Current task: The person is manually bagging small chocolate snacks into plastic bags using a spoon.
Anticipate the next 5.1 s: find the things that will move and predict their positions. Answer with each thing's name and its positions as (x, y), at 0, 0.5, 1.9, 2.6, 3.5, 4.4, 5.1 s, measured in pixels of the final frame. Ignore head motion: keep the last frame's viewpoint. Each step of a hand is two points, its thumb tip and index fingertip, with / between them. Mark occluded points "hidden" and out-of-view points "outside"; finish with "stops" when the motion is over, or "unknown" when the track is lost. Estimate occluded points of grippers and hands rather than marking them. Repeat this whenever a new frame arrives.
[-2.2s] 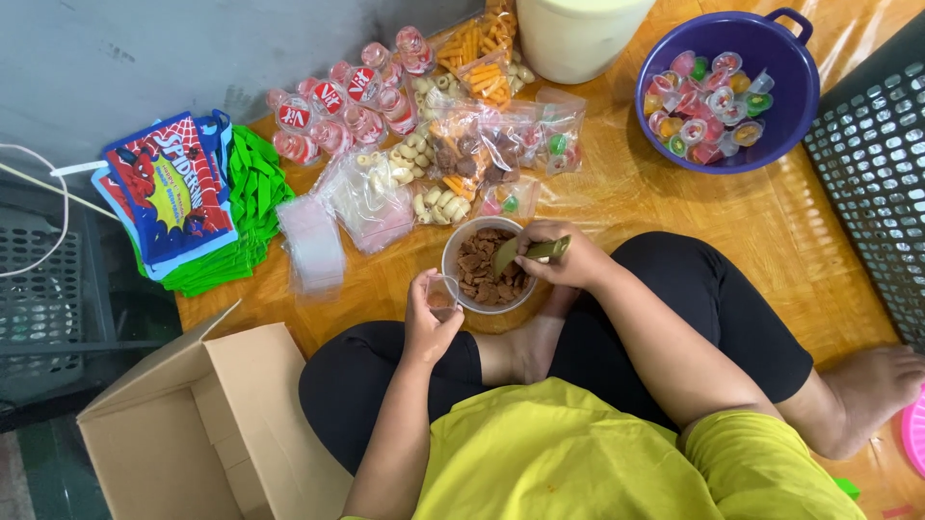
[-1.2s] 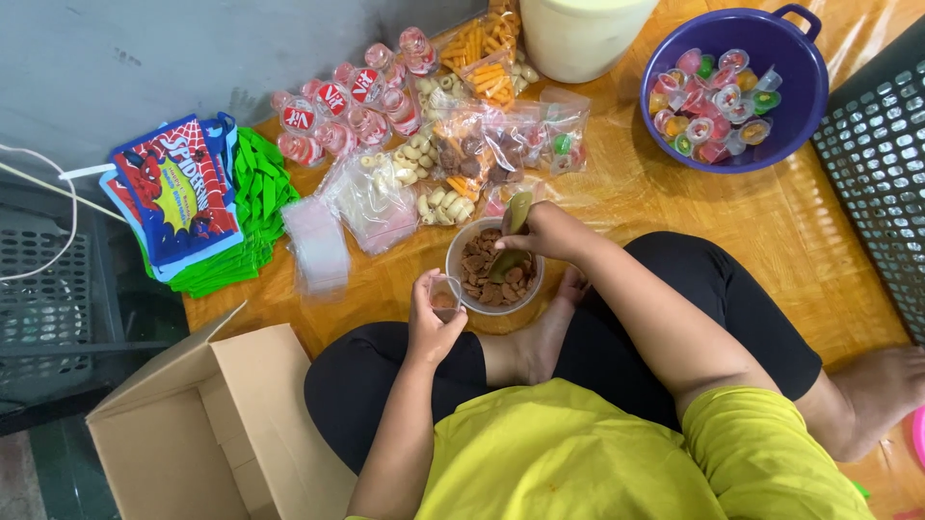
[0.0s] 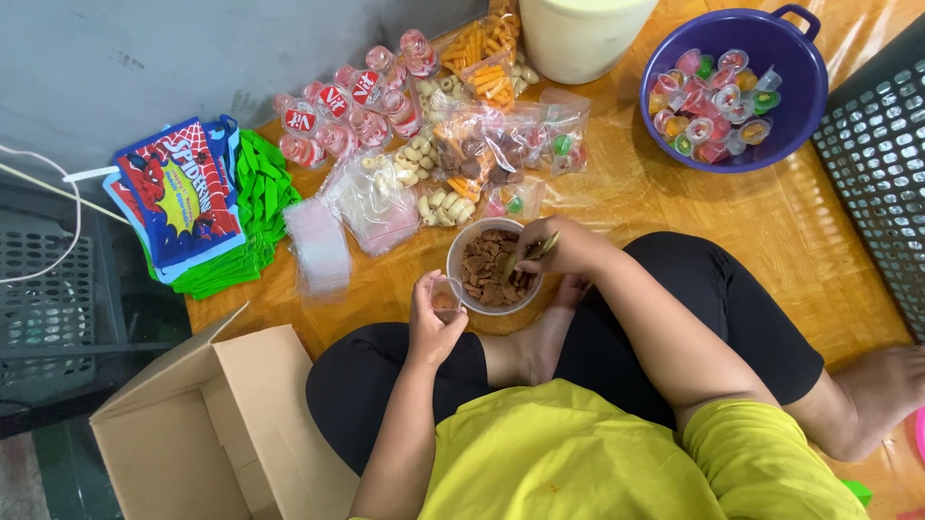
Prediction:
olive green plastic spoon: (529, 256) (521, 245) (532, 231) (534, 236) (528, 236) (531, 243) (488, 256)
small clear plastic bag: (445, 296) (446, 296) (445, 296) (420, 303) (415, 301) (412, 301) (453, 324)
left hand: (464, 315)/(440, 273) (463, 316)/(441, 274) (464, 316)/(440, 273) (415, 304)/(399, 270) (379, 291)/(403, 265) (392, 292)/(413, 264) (437, 318)/(464, 281)
right hand: (522, 268)/(524, 261) (514, 255)/(517, 249) (512, 217)/(515, 229) (525, 251)/(524, 237) (516, 248)/(526, 240) (519, 244)/(523, 238) (468, 260)/(471, 252)

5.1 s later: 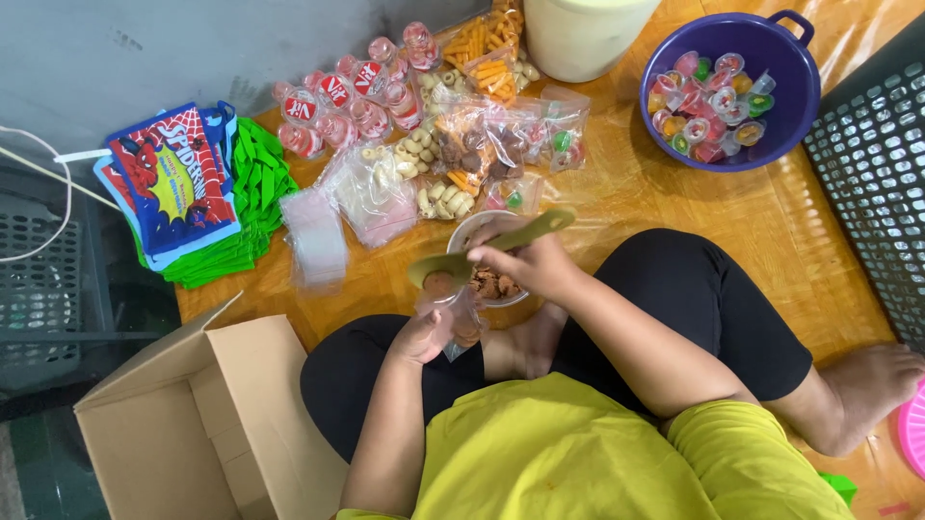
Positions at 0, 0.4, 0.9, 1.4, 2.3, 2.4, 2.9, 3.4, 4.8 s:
olive green plastic spoon: (488, 248) (505, 238) (508, 260) (513, 250) (485, 262) (489, 258) (512, 248) (515, 240) (515, 240)
small clear plastic bag: (451, 318) (448, 315) (421, 300) (421, 299) (453, 317) (452, 316) (408, 320) (442, 308) (466, 300)
left hand: (435, 311)/(462, 275) (432, 303)/(458, 274) (396, 284)/(421, 263) (397, 283)/(421, 261) (432, 309)/(460, 278) (427, 310)/(457, 283) (356, 334)/(395, 289) (441, 302)/(448, 268) (457, 286)/(457, 281)
right hand: (469, 252)/(472, 244) (488, 237)/(486, 232) (497, 259)/(500, 256) (505, 247)/(508, 247) (470, 274)/(466, 267) (476, 266)/(472, 260) (511, 235)/(523, 222) (529, 212)/(569, 176) (475, 292)/(476, 283)

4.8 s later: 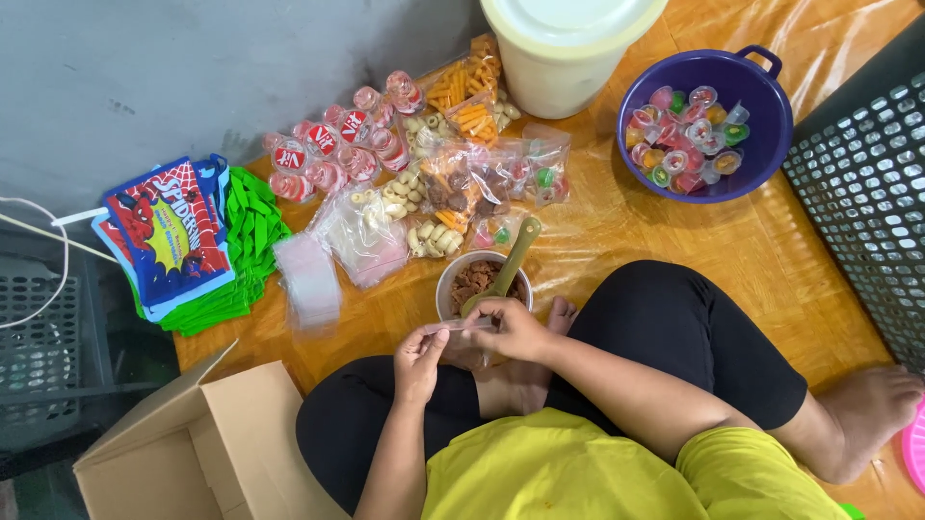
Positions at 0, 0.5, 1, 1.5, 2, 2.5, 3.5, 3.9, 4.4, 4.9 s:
small clear plastic bag: (461, 341) (464, 343) (461, 346) (447, 334) (473, 186) (504, 189) stops
small clear plastic bag: hidden hidden hidden hidden (301, 272) (305, 278) (470, 346) (471, 344) (464, 364) (472, 396)
left hand: (449, 331)/(449, 326) (460, 334)/(461, 332) (443, 335)/(455, 334) (425, 336)/(425, 306) (331, 303)/(320, 296) (330, 314)/(325, 306) (441, 351)/(440, 326) (436, 329)/(437, 342) (445, 337)/(435, 347) (473, 382)/(478, 330)
right hand: (466, 338)/(467, 330) (467, 337)/(469, 332) (471, 330)/(487, 321) (467, 333)/(457, 328) (480, 190)/(485, 185) (479, 189)/(479, 170) (492, 352)/(489, 340) (495, 333)/(488, 333) (488, 352)/(483, 313) (487, 379)/(485, 372)

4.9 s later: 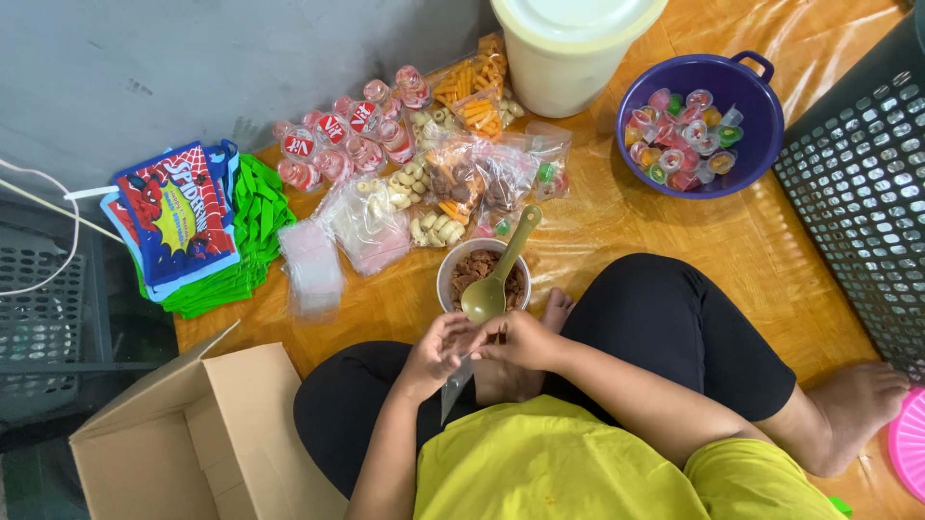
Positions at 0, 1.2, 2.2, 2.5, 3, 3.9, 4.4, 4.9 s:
olive green plastic spoon: (500, 270) (500, 270) (506, 293) (492, 304) (506, 289) (515, 283) (526, 280) (516, 283)
small clear plastic bag: (458, 376) (456, 389) (413, 318) (422, 322) (435, 324) stops
left hand: (459, 361)/(467, 313) (474, 375)/(492, 337) (449, 334)/(415, 292) (458, 337)/(430, 296) (469, 348)/(443, 306) (463, 345)/(440, 303) stops
right hand: (474, 361)/(472, 354) (475, 396)/(459, 390) (502, 281)/(507, 275) (494, 326)/(482, 316) (503, 301)/(493, 292) (509, 299)/(501, 293) (515, 293)/(510, 288) (504, 294)/(503, 289)

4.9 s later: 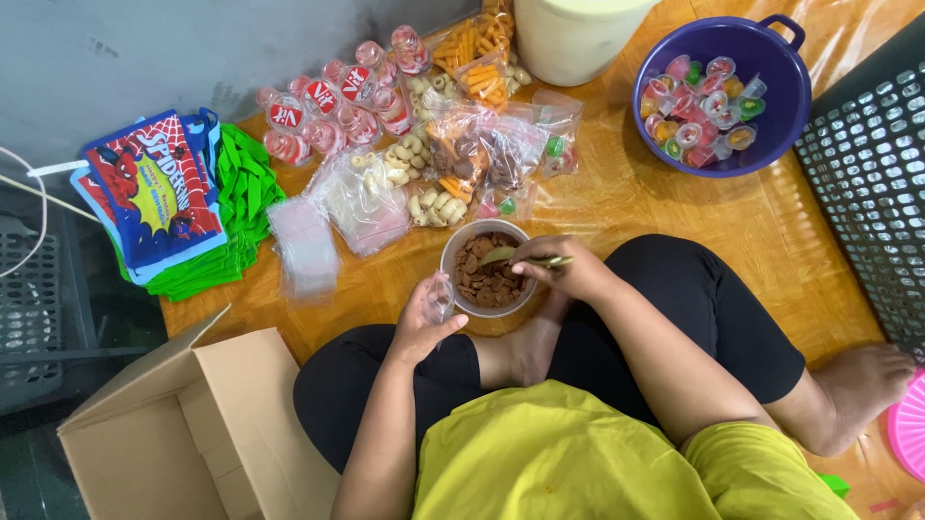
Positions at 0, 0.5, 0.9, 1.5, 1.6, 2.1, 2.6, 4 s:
olive green plastic spoon: (523, 259) (529, 255) (538, 247) (540, 247) (525, 269) (521, 260) (508, 254) (533, 249)
right hand: (514, 270)/(512, 265) (521, 260)/(520, 255) (534, 240)/(530, 240) (546, 234)/(535, 239) (525, 258)/(522, 271) (512, 269)/(509, 260) (501, 266)/(496, 255) (534, 236)/(529, 238)

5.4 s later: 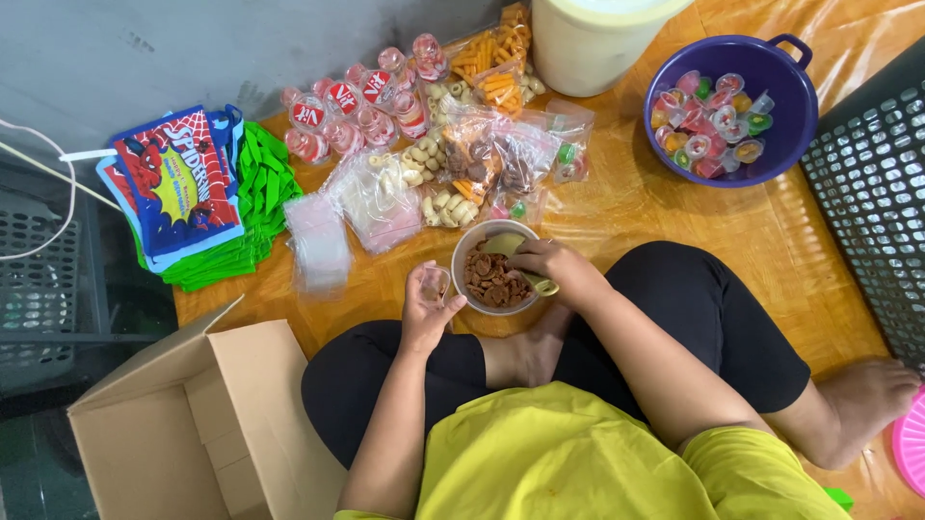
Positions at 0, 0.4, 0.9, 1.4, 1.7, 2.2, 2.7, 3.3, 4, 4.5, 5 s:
olive green plastic spoon: (522, 266) (530, 252) (528, 252) (547, 247) (551, 242) (520, 254) (517, 252) (508, 260) (508, 264) (517, 255) (513, 273)
right hand: (515, 274)/(512, 264) (526, 261)/(522, 252) (524, 263)/(519, 254) (547, 238)/(544, 233) (554, 227)/(552, 225) (514, 246)/(513, 244) (514, 244)/(512, 247) (502, 255)/(503, 253) (501, 259)/(501, 257) (515, 250)/(515, 249) (504, 272)/(503, 269)

